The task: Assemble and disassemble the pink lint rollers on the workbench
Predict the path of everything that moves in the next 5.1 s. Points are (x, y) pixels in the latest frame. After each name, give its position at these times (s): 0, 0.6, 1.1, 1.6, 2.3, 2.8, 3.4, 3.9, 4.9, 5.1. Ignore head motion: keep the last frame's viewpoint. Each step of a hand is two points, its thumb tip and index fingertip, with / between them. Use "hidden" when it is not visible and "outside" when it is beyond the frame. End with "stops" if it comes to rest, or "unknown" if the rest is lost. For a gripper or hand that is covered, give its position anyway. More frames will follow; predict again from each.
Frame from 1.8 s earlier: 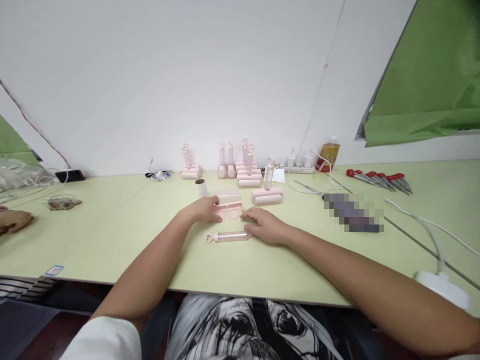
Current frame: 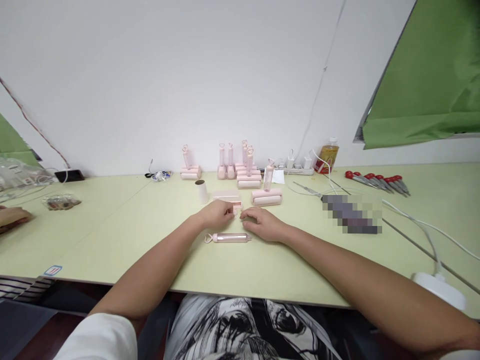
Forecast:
clear pink handle tube: (233, 238) (245, 213) (261, 216) (263, 220) (263, 221) (265, 208) (256, 211) (244, 220) stops
pink handle cap with loop: (212, 238) hidden hidden hidden (242, 224) (232, 219) (233, 211) (230, 220) (236, 204) (235, 207)
left hand: (234, 215)/(229, 219) (239, 223)/(236, 220) (249, 221)/(252, 226) (259, 232)/(263, 237) (254, 240)/(262, 241) (242, 231)/(231, 224) (234, 220)/(236, 211) (241, 211)/(240, 210) (246, 214)/(244, 210) (244, 217)/(241, 212)
right hand: (245, 224)/(240, 221) (250, 210)/(253, 212) (248, 217)/(243, 220) (249, 226)/(244, 227) (250, 232)/(247, 231) (252, 213)/(248, 210) (244, 221)/(245, 220) (241, 232)/(256, 232) (240, 228)/(255, 232) (239, 228)/(248, 233)

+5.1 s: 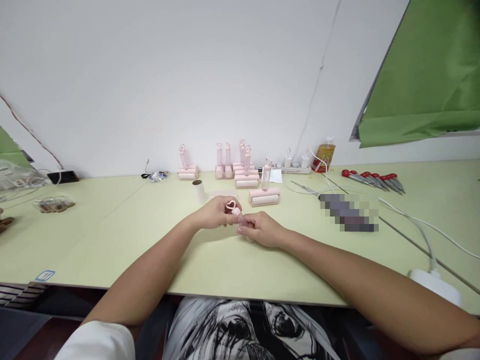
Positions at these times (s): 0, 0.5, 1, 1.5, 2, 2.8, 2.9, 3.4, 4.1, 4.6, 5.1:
clear pink handle tube: (242, 221) (201, 199) (201, 197) stops
pink handle cap with loop: (233, 208) (194, 186) (197, 185) stops
pink roller head frame: (264, 192) (264, 192) (264, 192) (264, 192) (264, 192) (264, 192) (264, 192) (266, 193) (243, 204) (227, 183) (222, 184)
clear pink handle tube: (266, 178) (266, 178) (266, 178) (266, 178) (266, 178) (266, 178) (266, 178) (264, 178) (219, 194) (203, 183) (203, 182)
pink handle cap with loop: (268, 163) (268, 163) (268, 163) (268, 163) (268, 163) (268, 163) (268, 163) (264, 163) (202, 186) (182, 182) (190, 181)
translucent roller cover: (265, 199) (265, 199) (265, 199) (265, 199) (265, 199) (265, 199) (265, 199) (265, 200) (253, 213) (264, 184) (261, 196)
left hand: (242, 218)/(239, 213) (197, 194)/(193, 191) (200, 192)/(195, 190) (204, 191)/(194, 192) (205, 190)/(194, 194) (203, 210)/(189, 211) (204, 215)/(188, 215) (235, 212)/(232, 215) (235, 196)/(235, 197) (212, 177)/(217, 178) (209, 174)/(214, 179)
right hand: (237, 229)/(247, 234) (240, 227)/(242, 230) (240, 226)/(241, 230) (240, 227)/(242, 230) (240, 227)/(241, 230) (269, 190)/(268, 190) (270, 191)/(272, 184) (267, 198)/(275, 191) (255, 207)/(256, 185) (257, 198)/(258, 185) (268, 202)/(268, 191)

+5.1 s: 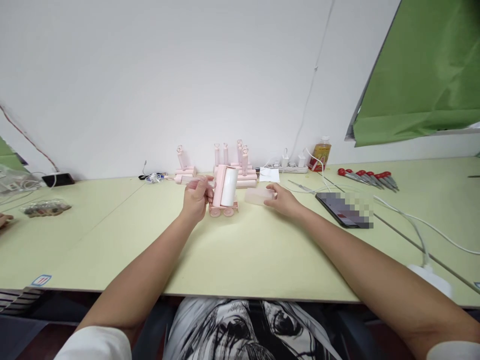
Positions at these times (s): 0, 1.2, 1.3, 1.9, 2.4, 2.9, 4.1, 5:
pink roller head frame: (219, 185) (259, 201) (259, 202) (256, 236) (252, 228) (250, 230) (250, 243) (250, 243)
clear pink handle tube: (200, 183) (239, 211) (240, 212) (250, 262) (250, 252) (251, 256) (253, 269) (253, 269)
pink handle cap with loop: (187, 182) (224, 216) (224, 222) (247, 289) (250, 278) (254, 283) (258, 299) (258, 299)
white adhesive roll: (229, 186) (266, 195) (264, 192) (252, 220) (250, 215) (245, 213) (249, 218) (252, 216)
left hand: (207, 175)/(212, 180) (242, 218)/(248, 201) (238, 215)/(245, 206) (248, 220)/(238, 216) (245, 214)/(233, 212) (243, 218)/(231, 213) (237, 222)/(243, 218) (235, 224)/(232, 220)
right hand: (266, 202)/(266, 190) (257, 191)/(256, 193) (255, 193)/(255, 196) (247, 230)/(249, 228) (244, 222)/(248, 223) (239, 220)/(242, 221) (247, 228)/(242, 219) (250, 219)/(247, 217)

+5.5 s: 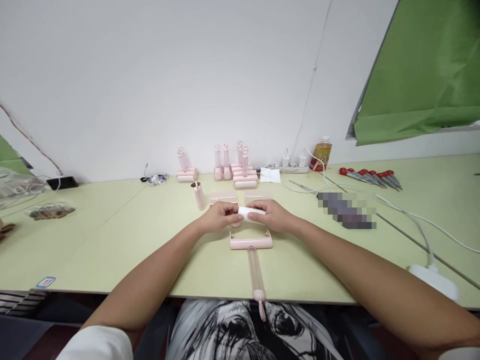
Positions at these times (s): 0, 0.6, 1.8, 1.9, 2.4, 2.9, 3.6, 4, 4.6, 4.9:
pink roller head frame: (251, 243) (251, 243) (251, 243) (251, 243) (251, 243) (251, 243) (252, 244) (251, 240) (229, 204) (224, 200)
clear pink handle tube: (255, 270) (255, 270) (255, 270) (255, 270) (255, 270) (255, 270) (255, 270) (253, 266) (243, 218) (240, 206)
pink handle cap with loop: (259, 300) (259, 300) (259, 300) (259, 300) (259, 300) (259, 300) (260, 300) (259, 295) (259, 234) (260, 213)
white adhesive roll: (251, 213) (242, 201) (233, 193) (232, 192) (232, 191) (236, 194) (287, 184) (280, 191) stops
round pink end cap: (236, 222) (236, 222) (236, 222) (236, 222) (237, 223) (251, 217) (251, 217) (251, 217) hidden hidden
round pink end cap: hidden (258, 204) (253, 219) (251, 222) (256, 219) (262, 217) (263, 217) (263, 217) hidden hidden
left hand: (244, 217)/(238, 222) (230, 197)/(224, 203) (221, 190)/(218, 196) (221, 189)/(217, 196) (221, 189)/(217, 196) (226, 191)/(221, 197) (256, 240)/(253, 238) (255, 245)/(245, 243) (231, 202)/(225, 206) (226, 194)/(221, 201)
right hand: (248, 215)/(245, 213) (257, 205)/(248, 200) (253, 221)/(248, 215) (255, 221)/(248, 216) (240, 229)/(232, 229) (256, 208)/(250, 206) (279, 180)/(286, 178) (275, 187)/(281, 186) (254, 216)/(250, 221) (256, 214)/(256, 218)

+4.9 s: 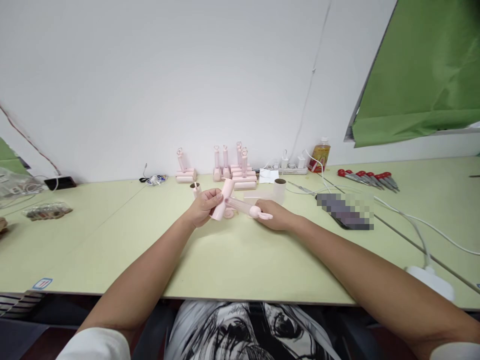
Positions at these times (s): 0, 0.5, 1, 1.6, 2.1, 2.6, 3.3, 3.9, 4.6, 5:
pink roller head frame: (223, 200) (239, 219) (241, 225) (241, 218) (241, 197) (261, 204) stops
clear pink handle tube: (239, 206) (249, 220) (253, 224) (253, 220) (246, 221) (246, 230) (247, 227) (246, 226) (246, 222) (236, 203)
pink handle cap with loop: (259, 213) hidden hidden hidden hidden hidden hidden hidden hidden (251, 206)
left hand: (226, 194)/(220, 201) (243, 211)/(237, 212) (248, 224)/(248, 226) (248, 214)/(246, 213) (244, 197)/(238, 202) (258, 202)/(255, 203) (258, 201)/(262, 189) (258, 202)/(261, 192) (254, 218)/(248, 217) (228, 198)/(225, 202)
right hand: (255, 215)/(255, 219) (249, 231)/(248, 230) (252, 233)/(245, 233) (255, 226)/(251, 229) (253, 224)/(250, 223) (259, 231)/(254, 227) (259, 229)/(255, 230) (256, 228)/(251, 226) (248, 222)/(243, 216) (246, 208)/(255, 217)

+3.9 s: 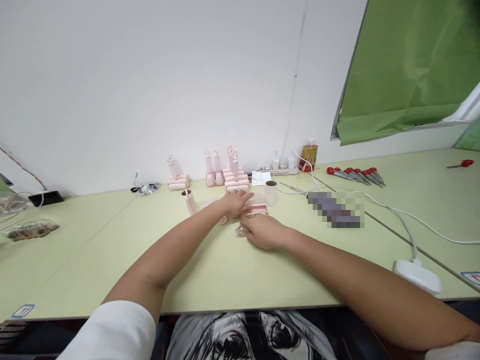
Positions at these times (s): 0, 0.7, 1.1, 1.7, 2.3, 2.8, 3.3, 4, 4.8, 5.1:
clear pink handle tube: (241, 231) (240, 227) (228, 208) (235, 221) (236, 220) (221, 208) (229, 204) (242, 220) (275, 199) (275, 199)
pink handle cap with loop: hidden hidden (244, 210) (240, 223) (241, 223) (249, 209) (253, 203) (243, 199) (275, 184) (276, 185)
left hand: (252, 206)/(254, 195) (246, 223)/(241, 222) (219, 204)/(218, 209) (246, 229)/(238, 229) (246, 229)/(238, 233) (218, 199)/(216, 200) (218, 195)/(214, 199) (248, 225)/(242, 218) (247, 230)/(246, 232) (247, 232)/(245, 234)
right hand: (250, 233)/(246, 231) (242, 227)/(237, 222) (238, 213)/(248, 222) (237, 215)/(251, 231) (241, 213)/(253, 231) (242, 207)/(250, 222) (252, 199)/(260, 215) (239, 217)/(247, 217) (272, 190)/(278, 192) (273, 194)/(279, 196)

